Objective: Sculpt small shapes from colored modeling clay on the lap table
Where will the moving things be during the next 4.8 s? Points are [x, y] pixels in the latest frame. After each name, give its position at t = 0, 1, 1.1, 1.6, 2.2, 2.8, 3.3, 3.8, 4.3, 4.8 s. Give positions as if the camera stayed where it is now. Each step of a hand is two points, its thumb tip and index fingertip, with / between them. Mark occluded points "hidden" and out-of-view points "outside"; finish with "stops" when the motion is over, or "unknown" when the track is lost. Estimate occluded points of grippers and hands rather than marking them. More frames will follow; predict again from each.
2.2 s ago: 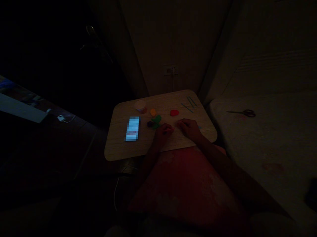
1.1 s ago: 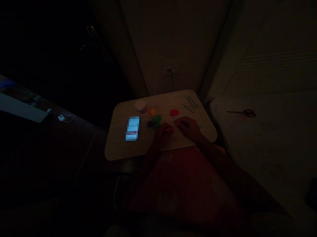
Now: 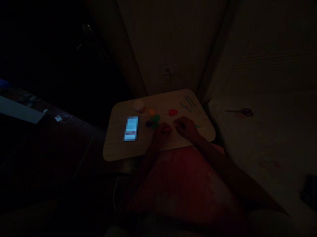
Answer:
right hand: [176, 125]/[174, 124] [172, 132]/[168, 125] [172, 132]/[167, 127] [173, 132]/[171, 133] [181, 123]/[175, 122] [178, 123]/[180, 128] [180, 122]/[176, 121] [177, 123]/[180, 127] [180, 122]/[176, 120] [178, 123]/[183, 127]

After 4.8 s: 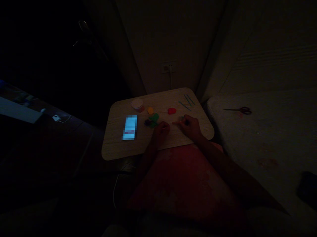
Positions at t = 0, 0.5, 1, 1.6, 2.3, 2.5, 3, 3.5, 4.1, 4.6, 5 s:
pink clay lump: [165, 128] [165, 128] [165, 128] [165, 129] [165, 129] [165, 128] [169, 128] [172, 129] [170, 130] [168, 130] [168, 129]
right hand: [177, 122]/[182, 125] [179, 120]/[175, 122] [178, 121]/[177, 123] [179, 122]/[176, 123] [177, 122]/[176, 125] [179, 121]/[175, 122] [174, 127]/[173, 123] [172, 130]/[173, 128] [179, 121]/[179, 123] [178, 122]/[180, 122] [178, 122]/[175, 122]

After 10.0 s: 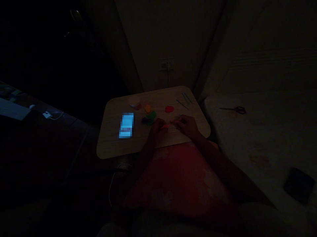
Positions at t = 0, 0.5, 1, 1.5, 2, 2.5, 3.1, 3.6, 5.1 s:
left hand: [168, 128]/[165, 126] [167, 127]/[165, 126] [167, 127]/[164, 125] [167, 130]/[169, 125] [170, 121]/[171, 119] [171, 121]/[170, 122] [173, 125]/[172, 127] [172, 124]/[170, 128] [170, 122]/[170, 121]
right hand: [173, 121]/[177, 125] [175, 120]/[172, 120] [175, 119]/[173, 123] [175, 120]/[173, 122] [177, 117]/[174, 122] [175, 120]/[174, 121] [176, 117]/[180, 125] [177, 116]/[181, 124] [173, 123]/[174, 120]

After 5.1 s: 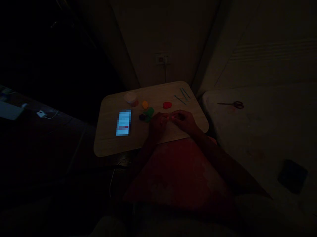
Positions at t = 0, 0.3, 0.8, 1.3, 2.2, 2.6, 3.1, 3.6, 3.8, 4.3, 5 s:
pink clay lump: [164, 120] [165, 121] [165, 121] [164, 121] [160, 116] [169, 119] [170, 122] [168, 122] [166, 124] [167, 122] [157, 120]
left hand: [168, 118]/[168, 117] [168, 119]/[168, 118] [170, 120]/[169, 120] [169, 119]/[169, 119] [163, 117]/[162, 115] [171, 119]/[169, 122] [172, 121]/[170, 124] [169, 121]/[166, 127] [171, 122]/[168, 126] [169, 119]/[167, 125] [163, 116]/[160, 124]
right hand: [171, 119]/[171, 116] [169, 120]/[172, 119] [169, 121]/[172, 121] [170, 121]/[170, 118] [171, 118]/[169, 116] [168, 124]/[167, 117] [169, 123]/[167, 119] [169, 124]/[166, 121] [168, 125]/[167, 124] [169, 122]/[169, 124] [179, 114]/[174, 111]

